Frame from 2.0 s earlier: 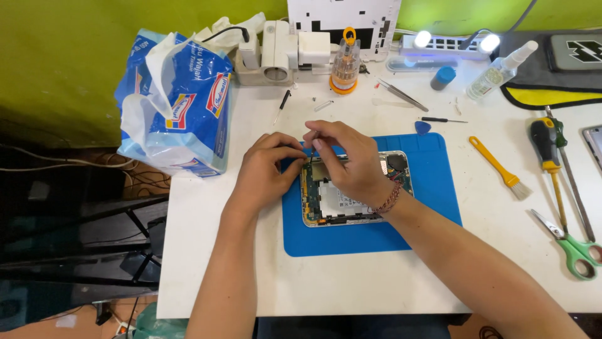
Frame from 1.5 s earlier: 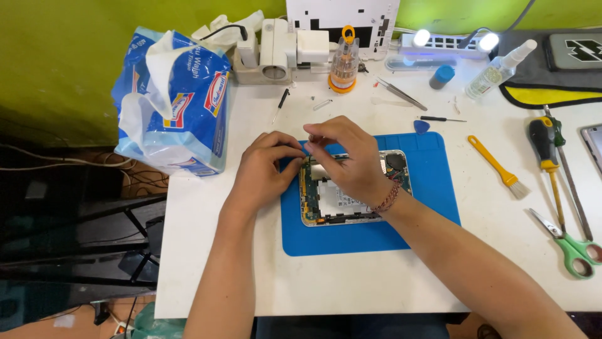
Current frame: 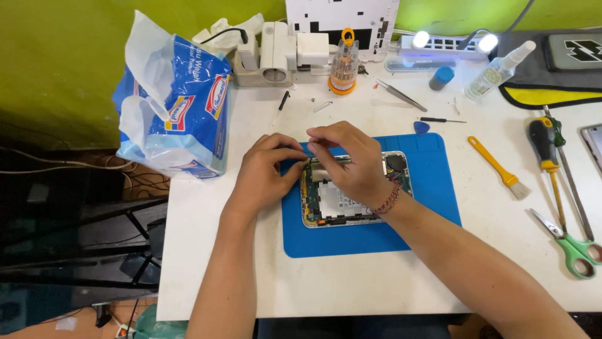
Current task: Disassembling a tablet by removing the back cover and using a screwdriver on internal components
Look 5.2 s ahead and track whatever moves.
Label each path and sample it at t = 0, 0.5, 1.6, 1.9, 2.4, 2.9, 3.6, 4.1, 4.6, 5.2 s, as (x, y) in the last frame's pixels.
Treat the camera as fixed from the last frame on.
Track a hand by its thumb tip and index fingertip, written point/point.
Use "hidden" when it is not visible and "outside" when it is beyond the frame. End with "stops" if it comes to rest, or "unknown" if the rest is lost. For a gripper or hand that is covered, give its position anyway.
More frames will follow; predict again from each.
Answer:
thin silver precision screwdriver: (312, 148) (312, 148) (312, 144) (312, 144) (310, 147) (313, 144) (324, 140) stops
right hand: (312, 144)/(309, 131) (316, 140)/(311, 131) (315, 140)/(309, 128) (313, 143)/(308, 127) (309, 142)/(302, 131) (317, 142)/(310, 128) (333, 129)/(330, 113) stops

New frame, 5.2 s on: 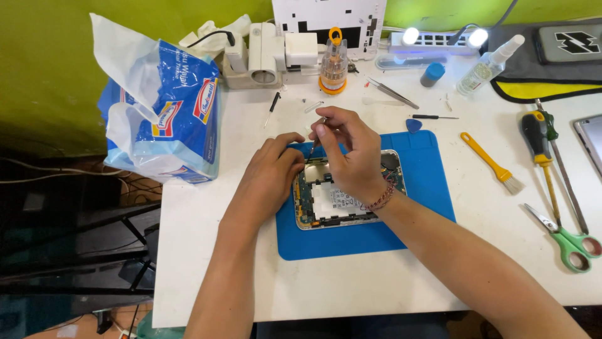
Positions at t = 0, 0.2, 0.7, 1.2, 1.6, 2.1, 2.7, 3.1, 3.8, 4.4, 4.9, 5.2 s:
thin silver precision screwdriver: (315, 139) (315, 140) (309, 143) (309, 145) (306, 148) (302, 148) (319, 137) (337, 119) (378, 86) (412, 130) (406, 150) (402, 154)
left hand: (302, 162)/(301, 165) (302, 160)/(300, 166) (289, 151)/(292, 155) (293, 155)/(294, 156) (293, 156)/(296, 158) (296, 157)/(296, 158) (301, 163)/(301, 162) (323, 192)/(308, 163) (336, 207)/(315, 164) (338, 207)/(315, 161) (339, 208)/(317, 162) (343, 227)/(323, 157)
right hand: (323, 127)/(319, 112) (324, 126)/(320, 112) (314, 131)/(314, 117) (314, 130)/(314, 119) (309, 137)/(306, 124) (308, 143)/(297, 130) (331, 124)/(325, 109) (355, 103)/(354, 86) (401, 67)/(405, 45) (418, 117)/(422, 101) (412, 135)/(421, 127) (409, 141)/(419, 135)

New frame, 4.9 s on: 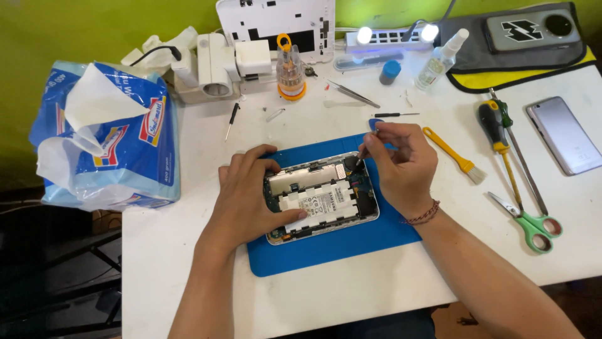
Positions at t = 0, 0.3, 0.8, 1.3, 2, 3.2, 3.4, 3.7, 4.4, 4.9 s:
thin silver precision screwdriver: (364, 152) (360, 156) (353, 166) (355, 158) (357, 156) (358, 153) (358, 151) (354, 157) (355, 155) (358, 154)
left hand: (305, 217)/(280, 172) (311, 236)/(286, 166) (329, 237)/(308, 167) (326, 231)/(305, 163) (328, 224)/(308, 161) (338, 196)/(329, 167) (334, 174)/(338, 161) (355, 202)/(344, 167) (348, 193)/(346, 168) (343, 184)/(344, 170)
right hand: (368, 137)/(377, 128) (366, 142)/(375, 136) (351, 162)/(359, 159) (366, 150)/(359, 136) (371, 146)/(363, 133) (370, 145)/(365, 127) (372, 145)/(368, 125) (361, 151)/(365, 132) (364, 146)/(361, 135) (371, 143)/(368, 134)

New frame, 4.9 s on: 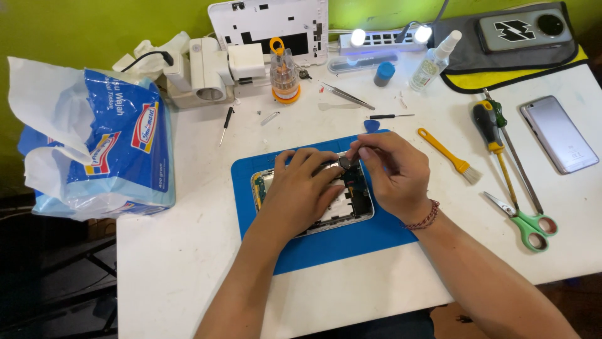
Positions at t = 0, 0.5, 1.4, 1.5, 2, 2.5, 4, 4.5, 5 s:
thin silver precision screwdriver: (353, 157) (351, 158) (347, 161) (347, 161) (345, 160) (354, 159) (357, 158) (377, 143) (377, 143)
left hand: (338, 187)/(340, 172) (338, 188)/(339, 172) (338, 188)/(340, 172) (336, 187)/(340, 173) (335, 188)/(339, 174) (336, 184)/(340, 170) (334, 180)/(335, 175) (271, 156)/(279, 150) (255, 152)/(266, 139)
right hand: (365, 146)/(362, 137) (363, 147)/(361, 139) (351, 155)/(355, 147) (354, 154)/(356, 148) (352, 155)/(349, 143) (368, 150)/(369, 136) (372, 150)/(377, 136) (387, 137)/(393, 122) (387, 135)/(393, 120)

